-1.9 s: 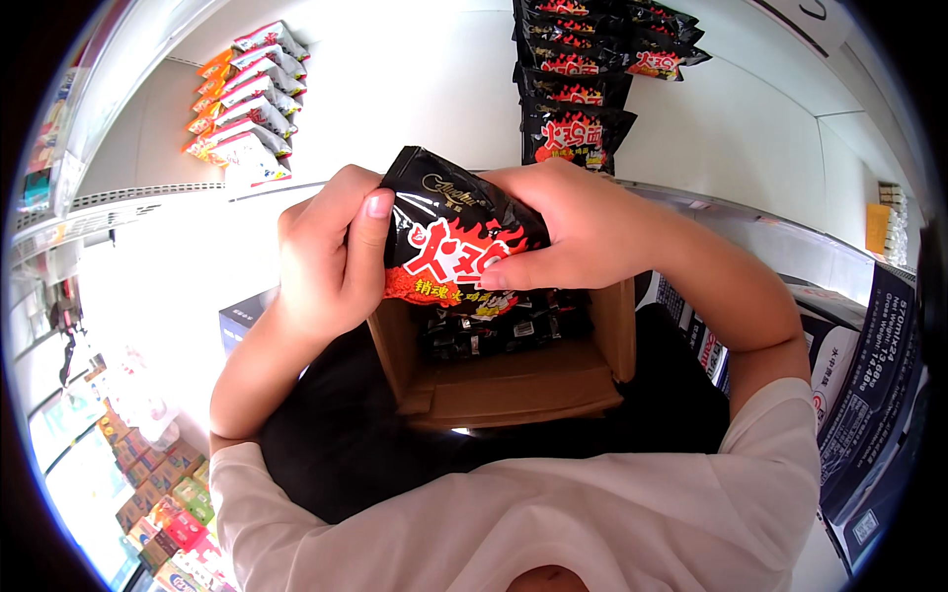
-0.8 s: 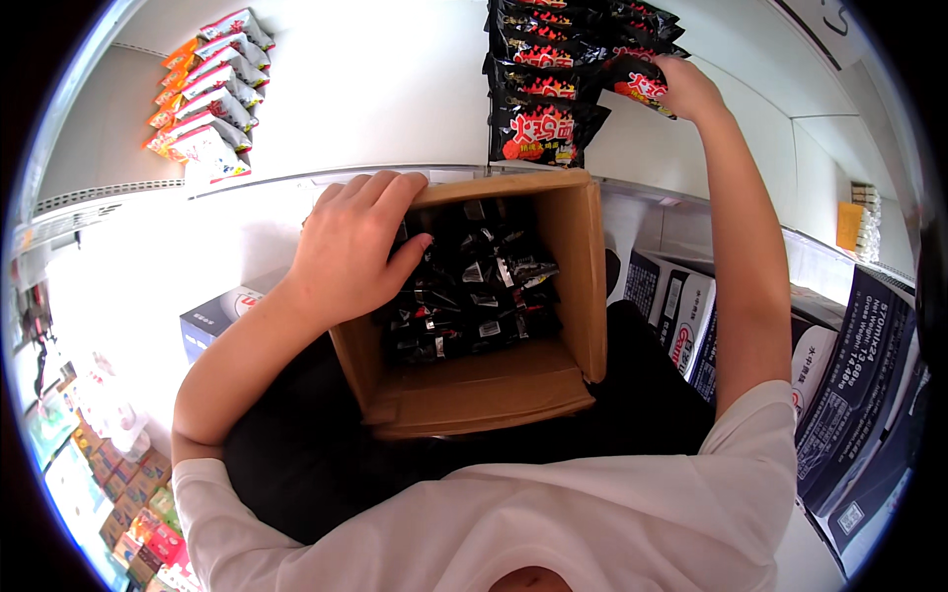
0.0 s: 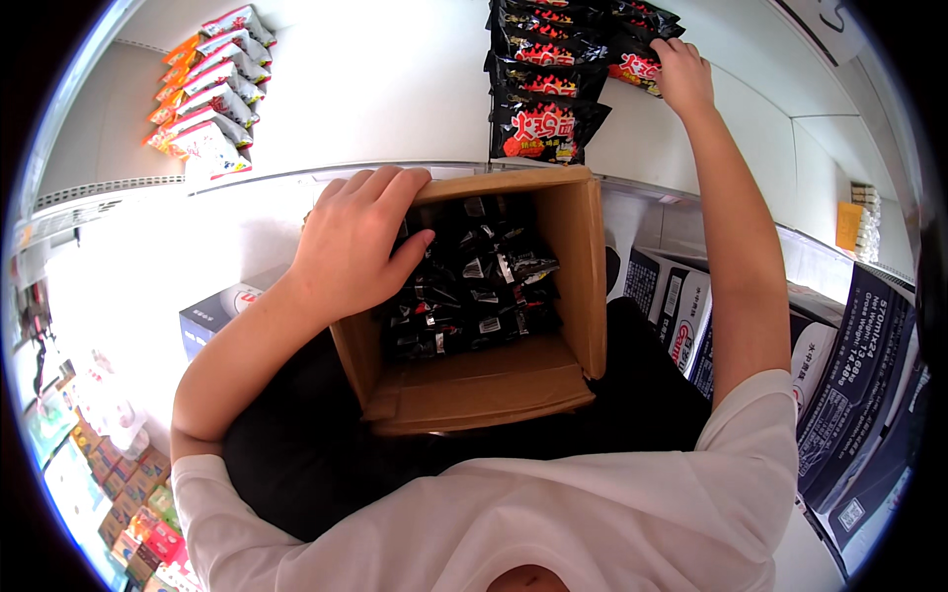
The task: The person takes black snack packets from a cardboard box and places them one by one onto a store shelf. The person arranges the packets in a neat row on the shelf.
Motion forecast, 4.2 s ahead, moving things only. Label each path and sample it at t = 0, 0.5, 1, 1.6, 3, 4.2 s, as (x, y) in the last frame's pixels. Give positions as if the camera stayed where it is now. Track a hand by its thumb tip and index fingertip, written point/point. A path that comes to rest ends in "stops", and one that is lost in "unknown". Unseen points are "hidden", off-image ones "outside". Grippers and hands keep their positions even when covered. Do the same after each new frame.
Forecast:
left hand: (419, 231)/(422, 183) (418, 230)/(422, 184) (440, 255)/(446, 244) (452, 321)/(471, 276) (353, 155)/(359, 138) (312, 148)/(339, 124)
right hand: (663, 67)/(653, 45) (653, 66)/(648, 47) (601, 36)/(603, 32) (477, 212)/(465, 218) (487, 145)/(470, 127) (548, 73)/(505, 92)

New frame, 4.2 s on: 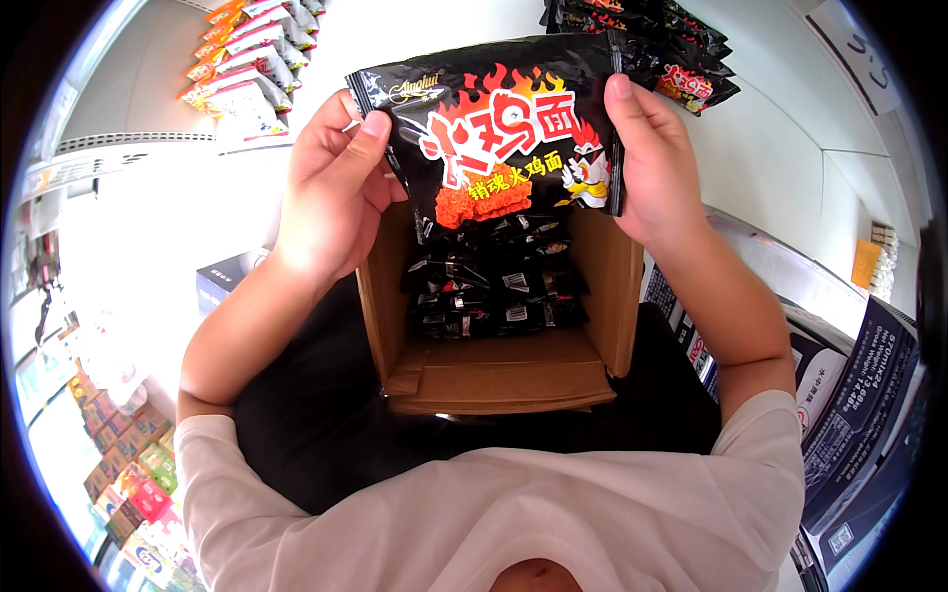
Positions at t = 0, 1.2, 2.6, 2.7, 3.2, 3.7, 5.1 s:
black noodle snack packet: (496, 136) (648, 66) (674, 105) (675, 104) (680, 107) (692, 113) (692, 113)
left hand: (374, 112)/(404, 93) (430, 176)/(438, 131) (458, 222)/(485, 158) (464, 216)/(494, 169) (430, 310)/(435, 287) (442, 313)/(446, 291) (419, 137)/(452, 143)
right hand: (614, 76)/(570, 87) (683, 112)/(688, 35) (691, 105)/(688, 75) (694, 103)/(695, 75) (581, 103)/(588, 102) (517, 295)/(485, 246) (544, 127)/(540, 170)

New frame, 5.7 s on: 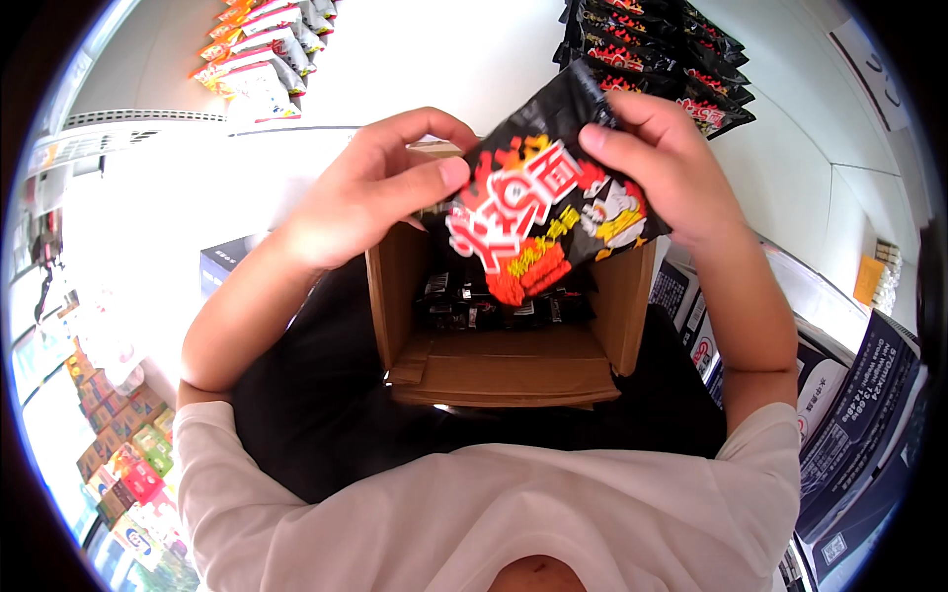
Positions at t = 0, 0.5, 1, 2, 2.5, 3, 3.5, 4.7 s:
black noodle snack packet: (536, 192) (510, 163) (513, 204) (497, 188) (561, 105) (808, 61) (792, 104) hidden
open brown cardboard box: (504, 303) (504, 303) (504, 303) (504, 303) (504, 303) (530, 247) (538, 226) (503, 274)
left hand: (469, 161)/(481, 151) (475, 180)/(478, 150) (465, 194)/(456, 172) (406, 114)/(406, 125) (358, 94)/(387, 89) (419, 191)/(441, 169) (421, 194)/(435, 162) (503, 288)/(505, 278)
right hand: (580, 137)/(570, 142) (613, 102)/(589, 65) (541, 239)/(523, 180) (534, 247)/(511, 186) (600, 174)/(605, 92) (793, 51)/(807, 42) (791, 109)/(795, 91) (581, 173)/(567, 165)

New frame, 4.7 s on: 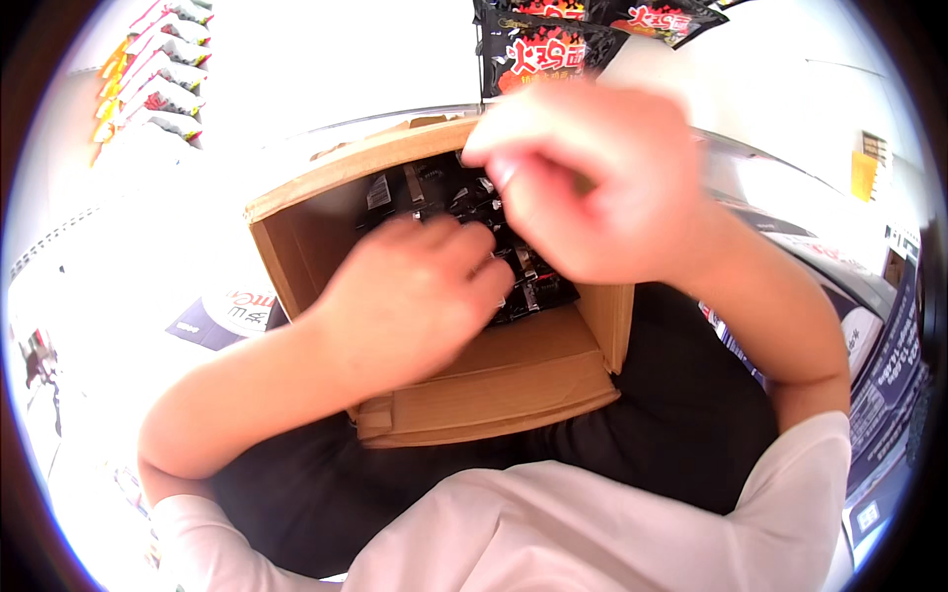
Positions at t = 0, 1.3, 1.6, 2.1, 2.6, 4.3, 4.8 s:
black noodle snack packet: hidden (458, 190) (458, 138) (460, 135) (382, 188) (751, 1) outside
open brown cardboard box: (459, 289) (459, 289) (459, 289) (459, 289) (459, 289) (479, 262) (479, 261)
left hand: (461, 299)/(459, 287) (234, 180)/(393, 119) (370, 213)/(412, 127) (363, 175)/(380, 216) (220, 259)/(299, 204) (285, 194)/(310, 149) unknown
right hand: (515, 138)/(490, 133) (542, 98)/(502, 114) (570, 75)/(527, 75) (576, 74)/(529, 70) (550, 141)/(487, 77) (764, 15)/outside outside

